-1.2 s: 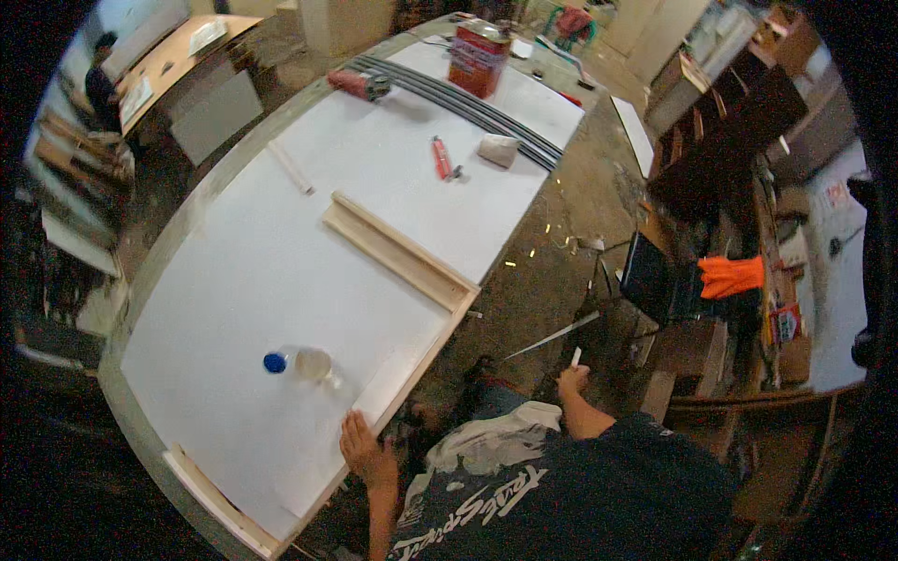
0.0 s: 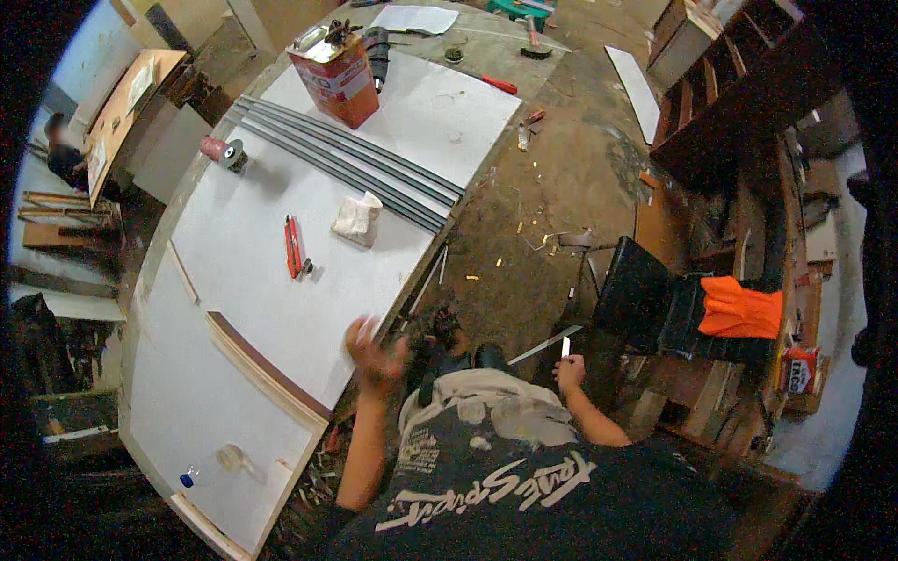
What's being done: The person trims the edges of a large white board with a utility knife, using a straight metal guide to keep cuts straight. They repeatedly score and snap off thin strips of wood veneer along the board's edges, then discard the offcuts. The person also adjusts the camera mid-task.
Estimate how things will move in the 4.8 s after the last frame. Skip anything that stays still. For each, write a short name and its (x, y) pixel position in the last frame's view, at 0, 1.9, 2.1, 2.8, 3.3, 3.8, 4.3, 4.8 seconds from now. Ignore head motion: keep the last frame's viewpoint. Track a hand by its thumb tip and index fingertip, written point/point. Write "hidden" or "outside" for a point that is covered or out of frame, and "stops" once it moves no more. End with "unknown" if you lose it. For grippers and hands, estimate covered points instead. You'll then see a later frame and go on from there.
thin metal cutter blade: (565, 346) (503, 114) (467, 94) (468, 102) (465, 106) stops
bunch of long gray metal bars: (351, 157) (328, 142) (339, 134) (347, 139) (351, 135) (342, 122) stops
left hand: (400, 339)/(370, 321) (399, 187)/(361, 186) (446, 217)/(404, 200) (447, 236)/(415, 219) (457, 231)/(417, 210) (452, 234)/(417, 213) (454, 232)/(418, 206) (455, 233)/(423, 207)
right hand: (563, 357)/(564, 357) (514, 122)/(516, 124) (474, 99)/(477, 101) (475, 107)/(478, 108) (472, 109)/(475, 111) stops

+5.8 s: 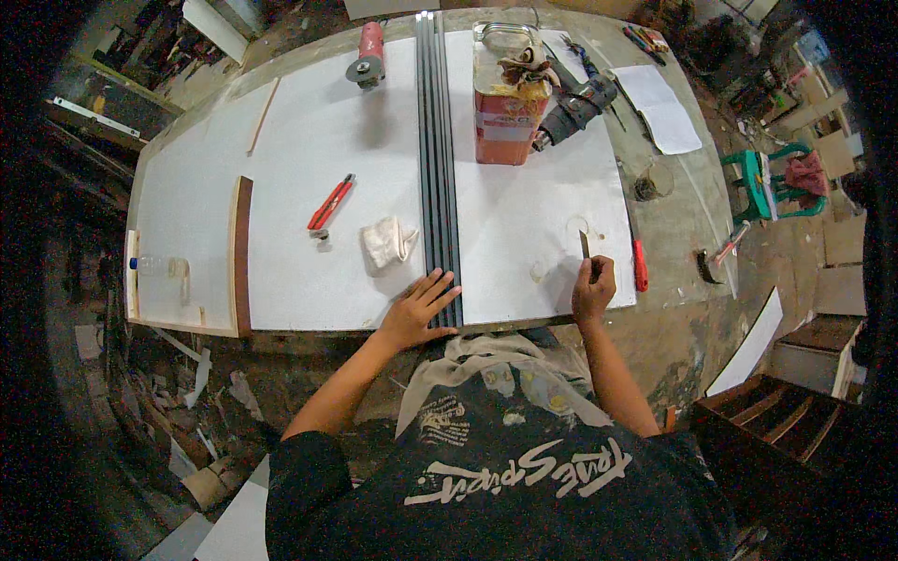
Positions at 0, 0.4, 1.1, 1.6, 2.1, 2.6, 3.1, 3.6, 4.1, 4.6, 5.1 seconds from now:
thin metal cutter blade: (585, 247) (584, 246) (584, 246) (584, 247) (583, 249) (584, 249) (580, 248) (583, 235) (586, 215) (560, 226) (571, 218)
right hand: (588, 258)/(592, 261) (588, 258)/(590, 262) (586, 259)/(590, 261) (588, 259)/(591, 263) (588, 260)/(591, 264) (587, 261)/(591, 264) (585, 262)/(589, 264) (590, 248)/(594, 246) (595, 228)/(598, 228) (579, 234)/(578, 229) (582, 231)/(584, 234)

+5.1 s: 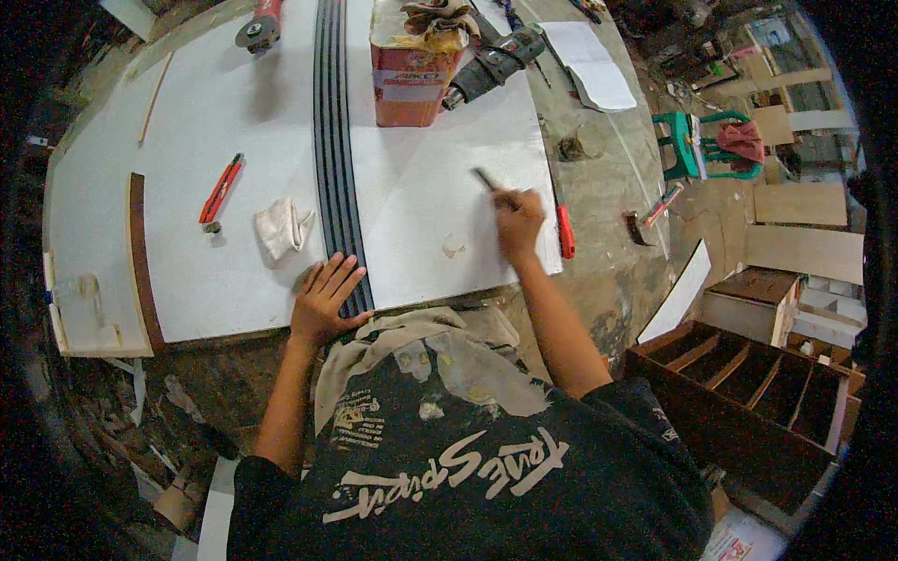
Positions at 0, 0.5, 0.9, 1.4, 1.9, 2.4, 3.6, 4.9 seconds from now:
thin metal cutter blade: (485, 181) (528, 182) (514, 182) (507, 178) (475, 172) (469, 192) (489, 179) (323, 346)
left hand: (368, 311)/(359, 269) (366, 310)/(358, 270) (365, 312)/(358, 270) (367, 310)/(360, 270) (367, 311)/(362, 269) (370, 311)/(362, 268) (375, 311)/(367, 272) (355, 339)/(359, 317)
right hand: (499, 194)/(500, 197) (533, 206)/(533, 198) (526, 194)/(531, 191) (515, 195)/(518, 192) (495, 182)/(498, 178) (482, 209)/(483, 209) (504, 193)/(505, 190) (334, 341)/(334, 338)

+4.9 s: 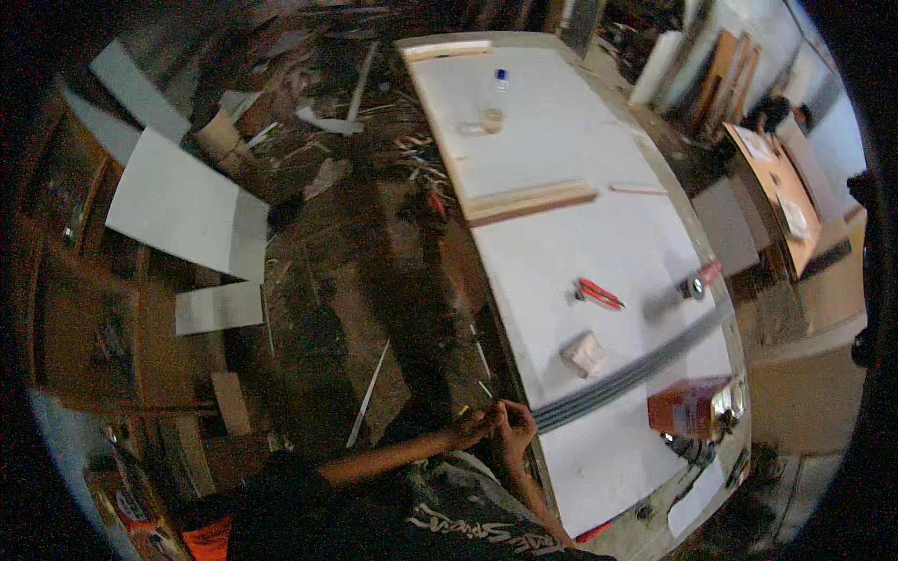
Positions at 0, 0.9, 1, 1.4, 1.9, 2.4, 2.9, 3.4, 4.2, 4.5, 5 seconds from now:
thin metal cutter blade: (485, 390) (347, 301) hidden hidden hidden hidden (387, 192) (447, 328) hidden hidden outside
left hand: (499, 418)/(506, 413) (335, 274)/(346, 281) (320, 272)/(331, 279) (301, 267)/(310, 275) (311, 203)/(318, 211) (333, 152)/(336, 160) (390, 187)/(387, 195) (445, 328)/(443, 327) (543, 453)/(540, 449) (609, 469)/(613, 468) (609, 457)/(632, 442)
right hand: (503, 404)/(503, 403) (365, 258)/(370, 249) (387, 214)/(393, 200) (439, 144)/(461, 133) (441, 149)/(462, 138) (441, 156)/(455, 141) (407, 178)/(428, 162) (443, 332)/(444, 334) (489, 495)/(483, 493) (384, 496)/(375, 493) outside

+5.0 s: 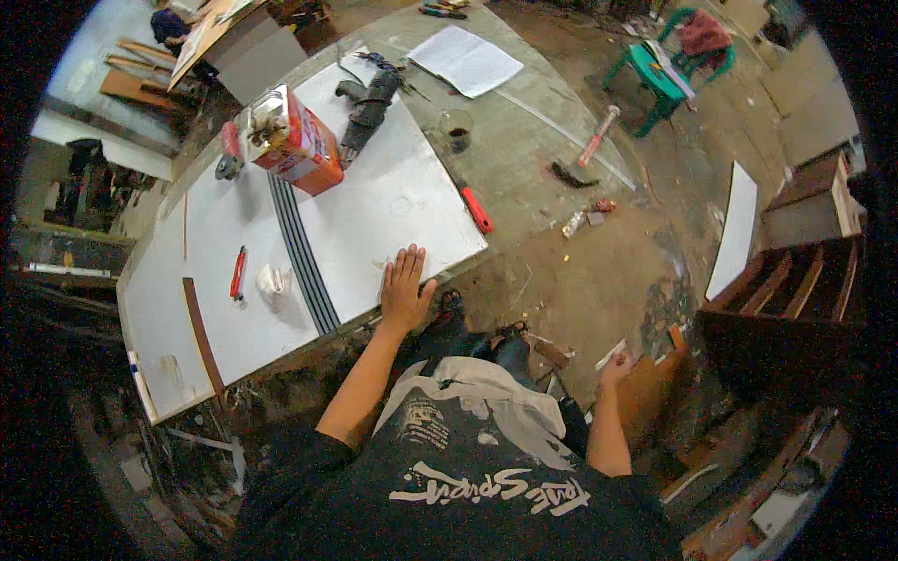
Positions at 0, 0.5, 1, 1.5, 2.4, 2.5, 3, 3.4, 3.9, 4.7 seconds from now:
thin metal cutter blade: (610, 355) (596, 330) (614, 256) (602, 229) (528, 184) (511, 175) (394, 193) (396, 191) (402, 198) (405, 213)
left hand: (432, 282)/(418, 250) (425, 220)/(403, 190) (437, 247)/(410, 218) (443, 244)/(412, 219) (382, 256)/(347, 255) (375, 280)/(342, 286) (478, 360)/(467, 371) (485, 377)/(487, 389) (348, 324)/(362, 336) (354, 303)/(368, 342)
right hand: (616, 347)/(615, 351) (592, 327)/(598, 329) (609, 260)/(613, 263) (601, 229)/(606, 234) (568, 154)/(568, 152) (511, 177)/(511, 175) (404, 192)/(400, 187) (403, 192)/(404, 184) (410, 196)/(412, 190) (415, 212)/(417, 207)

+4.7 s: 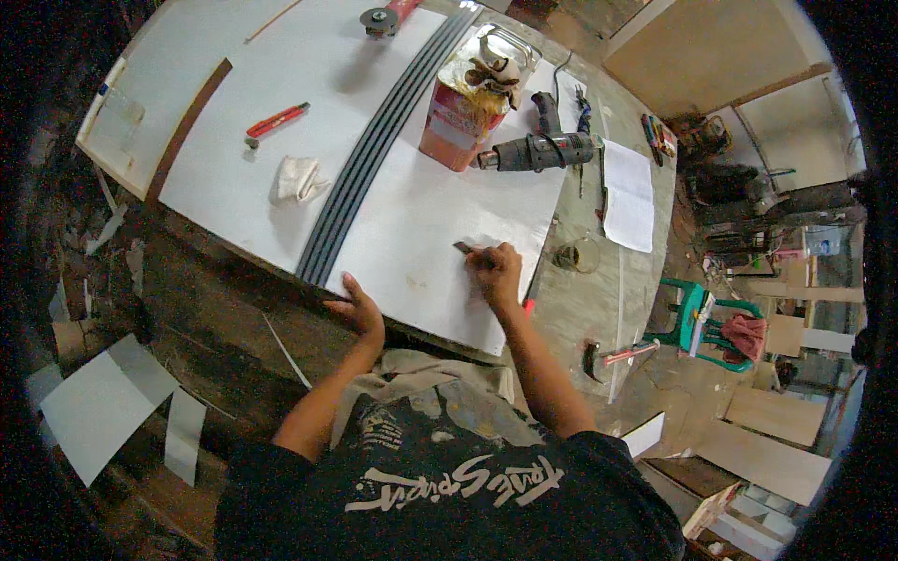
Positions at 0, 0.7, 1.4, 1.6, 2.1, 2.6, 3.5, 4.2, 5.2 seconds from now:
thin metal cutter blade: (464, 250) (445, 266) (397, 280) (440, 249) (472, 253) (488, 233) (481, 228) (443, 286) (472, 238)
left hand: (349, 272)/(320, 303) (376, 269)/(349, 308) (375, 265)/(396, 291) (375, 266)/(386, 294) (376, 262)/(369, 300) (379, 258)/(354, 307) (381, 262)/(379, 290) (370, 263)/(393, 279) (369, 264)/(386, 286)
right hand: (472, 259)/(479, 257) (459, 271)/(461, 271) (410, 289)/(407, 285) (453, 258)/(453, 256) (482, 263)/(484, 262) (494, 244)/(498, 241) (484, 236)/(492, 234) (455, 293)/(458, 288) (477, 246)/(482, 245)

